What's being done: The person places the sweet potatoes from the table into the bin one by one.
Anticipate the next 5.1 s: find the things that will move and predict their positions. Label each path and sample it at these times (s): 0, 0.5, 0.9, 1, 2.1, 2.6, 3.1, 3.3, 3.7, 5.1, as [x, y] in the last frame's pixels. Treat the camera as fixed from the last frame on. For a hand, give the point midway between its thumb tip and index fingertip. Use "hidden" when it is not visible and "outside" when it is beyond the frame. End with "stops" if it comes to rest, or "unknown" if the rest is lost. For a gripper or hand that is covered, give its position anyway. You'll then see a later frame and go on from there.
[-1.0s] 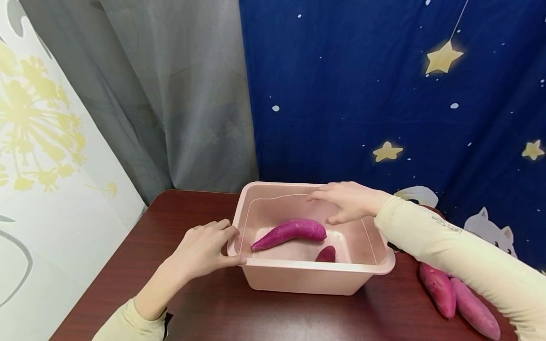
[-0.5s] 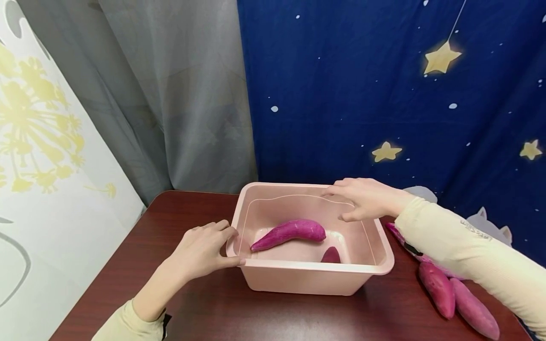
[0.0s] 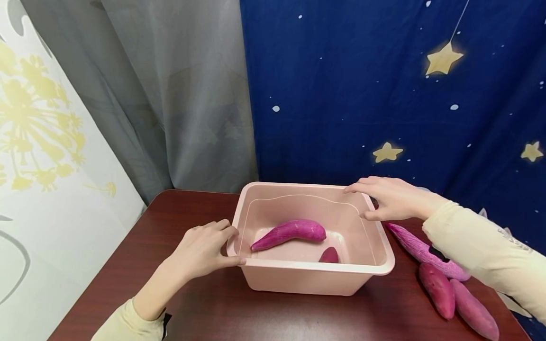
right hand: [349, 203] [365, 205] [379, 202] [381, 202] [402, 215] [404, 228] [408, 243] [410, 248] stops

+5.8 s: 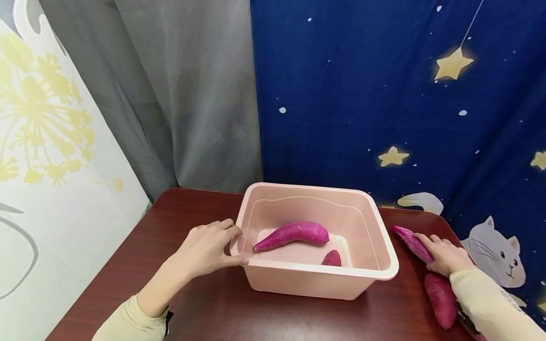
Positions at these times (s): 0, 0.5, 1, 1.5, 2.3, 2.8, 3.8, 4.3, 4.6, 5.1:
long streaked light-purple sweet potato: [433, 258] [440, 249] [446, 243] [449, 238] [455, 224] [454, 215] [420, 194] [404, 186] [393, 183] [372, 182]
right hand: [418, 253] [426, 246] [432, 239] [435, 234] [440, 223] [439, 214] [407, 194] [393, 188] [382, 183] [362, 182]

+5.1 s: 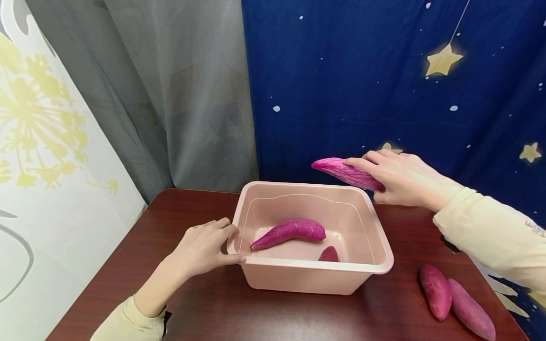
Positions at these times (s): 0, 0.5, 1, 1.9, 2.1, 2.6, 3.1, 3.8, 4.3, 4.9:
long streaked light-purple sweet potato: [366, 177] [345, 178] [331, 180] [308, 191] [304, 194] [296, 203] [293, 211] [290, 223] [289, 231] [290, 238]
right hand: [356, 178] [337, 177] [320, 181] [299, 192] [294, 195] [284, 205] [282, 213] [281, 223] [281, 232] [285, 238]

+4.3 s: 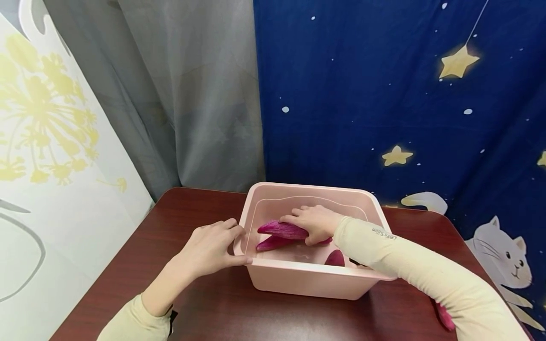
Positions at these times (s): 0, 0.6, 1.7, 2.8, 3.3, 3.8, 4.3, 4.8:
long streaked light-purple sweet potato: [297, 233] [297, 240] [315, 253] stops
right hand: [287, 233] [291, 240] [298, 244] [310, 217] [327, 213] [347, 210] [364, 212] [379, 216]

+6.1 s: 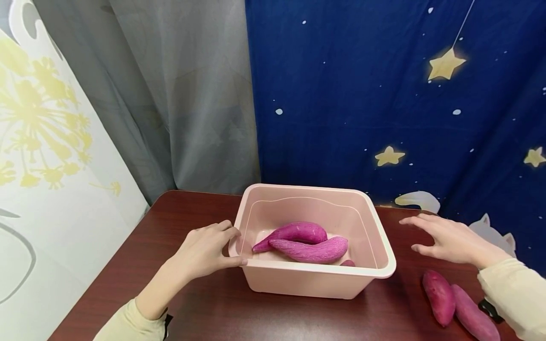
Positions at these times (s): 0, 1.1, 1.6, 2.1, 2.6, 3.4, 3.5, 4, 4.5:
short dark-red sweet potato: [439, 296] [439, 296] [439, 296] [441, 297] [439, 298] [439, 292] [439, 291] [435, 279] [432, 269]
right hand: [403, 237] [419, 273] [427, 282] [427, 284] [420, 285] [418, 280] [417, 279] [413, 268] [411, 261]

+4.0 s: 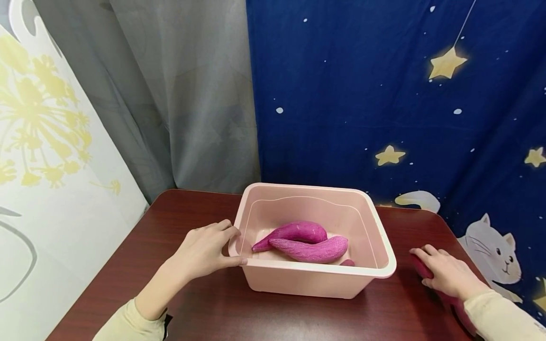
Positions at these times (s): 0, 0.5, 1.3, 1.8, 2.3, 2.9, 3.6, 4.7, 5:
short dark-red sweet potato: [436, 279] [433, 269] [440, 261] [444, 255] [446, 246] [438, 233] [420, 212] [381, 196] [372, 194]
right hand: [413, 268] [411, 261] [421, 253] [425, 247] [427, 237] [419, 226] [403, 207] [365, 194] [357, 193]

